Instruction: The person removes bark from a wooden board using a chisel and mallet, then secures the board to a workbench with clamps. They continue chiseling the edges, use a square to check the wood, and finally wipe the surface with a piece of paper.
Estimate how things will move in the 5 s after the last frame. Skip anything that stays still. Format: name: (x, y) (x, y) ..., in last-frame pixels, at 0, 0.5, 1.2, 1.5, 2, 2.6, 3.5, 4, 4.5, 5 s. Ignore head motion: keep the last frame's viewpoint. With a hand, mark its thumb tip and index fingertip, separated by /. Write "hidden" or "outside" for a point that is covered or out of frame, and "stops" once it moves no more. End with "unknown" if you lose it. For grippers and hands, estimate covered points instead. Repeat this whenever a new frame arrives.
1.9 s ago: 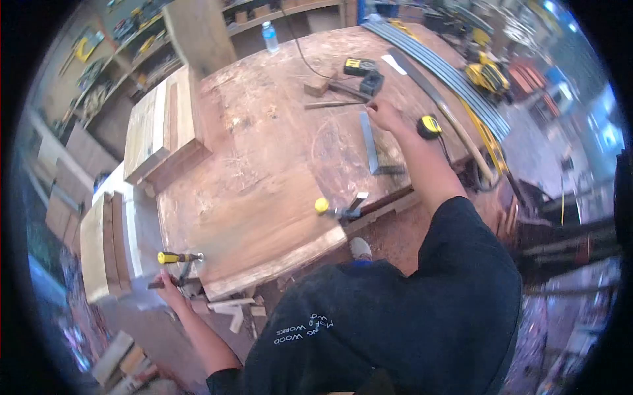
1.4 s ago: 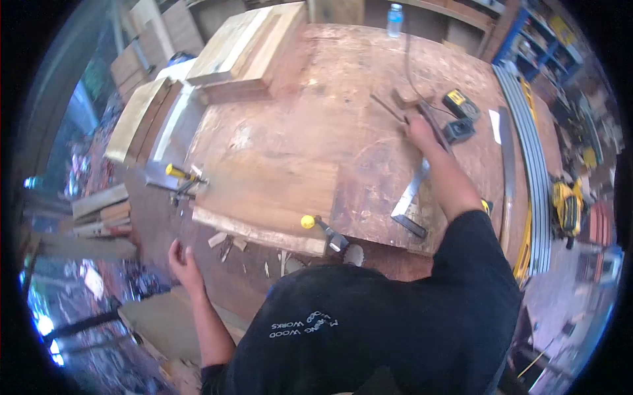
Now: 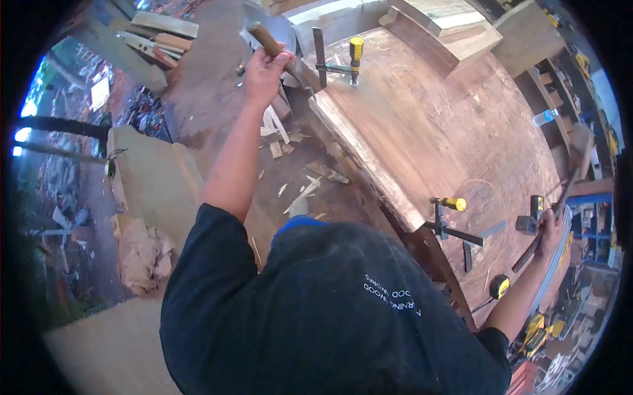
wooden-handled chisel: (282, 59) (294, 57) (313, 59) (312, 58) (312, 58) (315, 60) (323, 47) (324, 34) (271, 72) (281, 47)
wooden mallet: (572, 176) (547, 150) (425, 62) (347, 14) outside (395, 61) (385, 51) (424, 158) (381, 142) (380, 126)
left hand: (286, 55)/(282, 46) (294, 57)/(289, 49) (315, 67)/(309, 54) (313, 66)/(306, 58) (313, 65)/(307, 56) (315, 69)/(310, 58) (333, 43)/(327, 47) (334, 29)/(328, 32) (247, 44)/(255, 51) (276, 29)/(280, 40)
right hand: (551, 210)/(551, 204) (498, 185)/(512, 166) (383, 123)/(412, 97) (336, 58)/(353, 20) (339, 24)/outside outside (379, 104)/(407, 69) (407, 194)/(429, 178) (372, 177)/(393, 158) (369, 159)/(389, 146)

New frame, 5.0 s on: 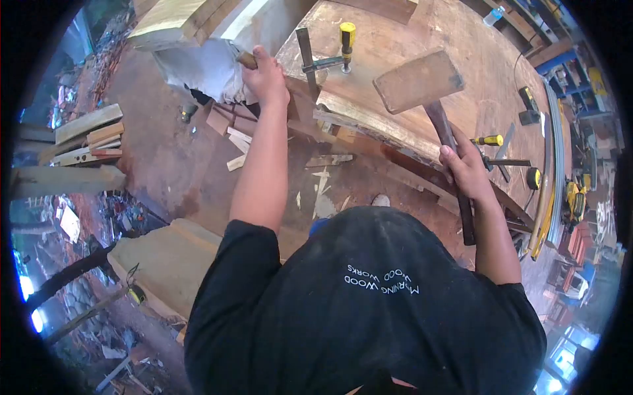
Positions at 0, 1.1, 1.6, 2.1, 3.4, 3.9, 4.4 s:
wooden-handled chisel: (259, 67) (269, 92) (270, 103) (277, 106) (381, 80) (415, 102) (442, 113)
wooden mallet: (434, 111) (442, 135) (421, 107) (418, 97) stops
left hand: (252, 49)/(260, 60) (231, 73)/(246, 77) (231, 90)/(247, 92) (242, 92)/(255, 94) (336, 125)/(321, 125) (334, 128)/(322, 129) (331, 132)/(320, 135)
right hand: (444, 148)/(444, 125) (450, 167)/(452, 152) (429, 127)/(427, 115) (340, 110)/(338, 81) (364, 48)/(371, 65) (399, 78)/(402, 95) (433, 87)/(435, 104)

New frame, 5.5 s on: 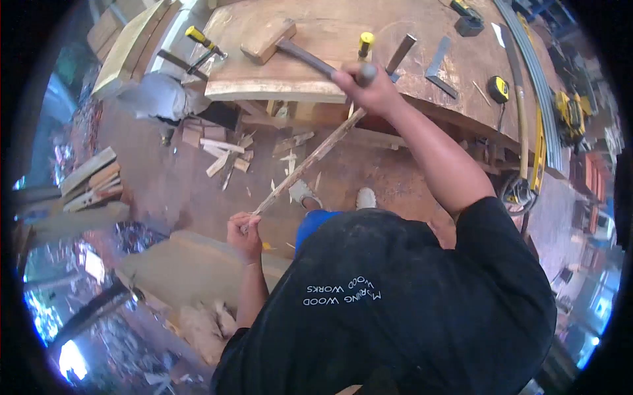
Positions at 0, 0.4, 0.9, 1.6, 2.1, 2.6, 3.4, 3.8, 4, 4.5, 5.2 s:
wooden-handled chisel: (360, 84) (366, 86) (420, 139) (378, 146) (454, 132) (447, 37) (401, 51) stops
wooden mallet: (291, 48) (291, 48) (291, 48) (291, 48) (291, 48) (291, 48) (291, 48) (291, 48) (291, 48) (291, 48) (438, 14)
long strip of bark: (309, 162) (356, 206) (273, 231) (244, 199) (237, 192) stops
left hand: (258, 217)/(248, 221) (299, 269)/(286, 273) (248, 242)/(238, 248) (217, 138)/(223, 136) (223, 101)/(228, 99) (230, 102)/(231, 101) (200, 128)/(213, 127) (239, 85)/(229, 102) (284, 108)/(271, 98) (305, 93)/(290, 98) (311, 100)/(318, 106)
right hand: (334, 78)/(345, 89) (361, 82)/(365, 85) (404, 134)/(411, 139) (357, 140)/(367, 147) (440, 113)/(442, 123) (432, 30)/(435, 31) (421, 77)/(429, 62) (397, 108)/(409, 91) (379, 104)/(394, 86) (352, 113)/(366, 102) (473, 114)/(464, 99)

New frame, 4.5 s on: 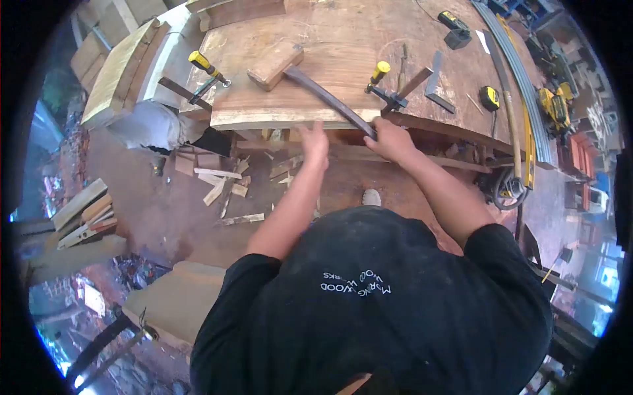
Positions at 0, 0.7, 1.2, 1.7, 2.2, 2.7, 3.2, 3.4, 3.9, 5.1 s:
wooden mallet: (298, 76) (445, 41) (455, 82) (436, 61) stops
yellow-handled bar clamp: (392, 93) (392, 93) (392, 93) (392, 93) (394, 92) (404, 89) (402, 87) (398, 90) (392, 88) (391, 95)
left hand: (319, 121)/(300, 125) (325, 128)/(330, 133) (306, 131)/(299, 128) (304, 144)/(298, 138) (362, 69)/(354, 54) (399, 74)/(403, 75) (393, 80)/(396, 77) (399, 72)/(399, 65) (392, 79)/(382, 59) (389, 81)/(381, 67)
right hand: (367, 139)/(379, 128) (483, 138)/(474, 124) (464, 130)/(464, 133) (449, 69)/(441, 65) (414, 64)/(408, 76) (424, 59)/(418, 79) (416, 57)/(412, 79) (411, 60)/(404, 77) (407, 62)/(403, 79) (405, 70)/(408, 92)

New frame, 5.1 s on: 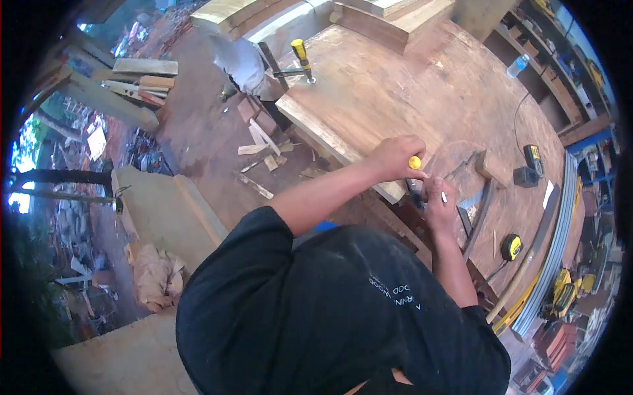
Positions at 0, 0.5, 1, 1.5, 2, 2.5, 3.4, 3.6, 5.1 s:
yellow-handled bar clamp: (419, 188) (419, 195) (442, 227) (529, 161) (475, 108) (448, 94) stops
yellow-handled bar clamp: (286, 70) (286, 70) (286, 70) (286, 70) (286, 70) (286, 70) (290, 65) (289, 63) (224, 38)
left hand: (422, 176)/(425, 160) (412, 191)/(411, 172) (362, 160)/(358, 134) (385, 219)/(395, 200) (312, 189)/(310, 176) (268, 78)/(258, 74) (259, 44)/(274, 58) (261, 46)/(276, 60) (201, 8)/(212, 21)
right hand: (438, 177)/(428, 196) (430, 188)/(424, 202) (489, 199)/(474, 214) (591, 202)/(571, 195) (513, 144)/(502, 129) (407, 86)/(401, 89) (296, 36)/(300, 41) (294, 32)/(296, 40) (238, 98)/(248, 80)

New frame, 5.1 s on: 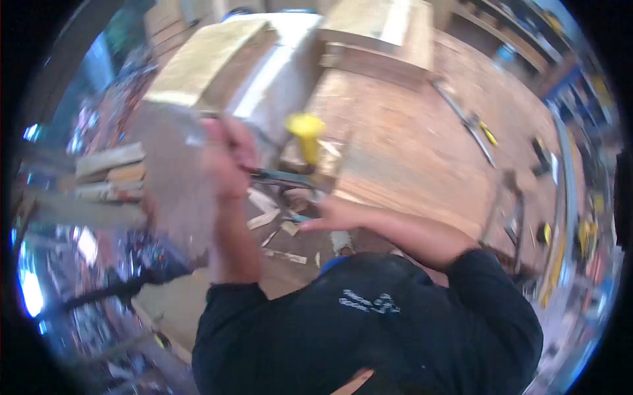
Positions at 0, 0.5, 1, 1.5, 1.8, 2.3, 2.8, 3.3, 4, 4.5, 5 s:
yellow-handled bar clamp: (282, 176) (490, 141) (544, 207) (539, 200) stops
wide wooden board with pale edge: (413, 190) (413, 190) (409, 193) (408, 204) (396, 186) (405, 172) (388, 159) (392, 163) (391, 150) stops
left hand: (206, 122)/(240, 145) (353, 174)/(332, 159) (392, 212)/(363, 218) (401, 220)/(373, 211) (377, 188)/(358, 182) (382, 212)/(367, 192) (355, 167)/(349, 148) (325, 209)/(323, 193) (439, 192)/(426, 168) (447, 146)/(438, 124) (452, 172)/(443, 150)
right hand: (304, 229)/(295, 195) (498, 206)/(497, 190) (533, 207)/(528, 212) (468, 214)/(474, 188) (446, 224)/(453, 199) (442, 212)/(457, 196) (405, 214)/(426, 201) (419, 228)/(424, 210) (528, 221)/(535, 215) (529, 228)/(537, 220) (559, 223)/(563, 221)

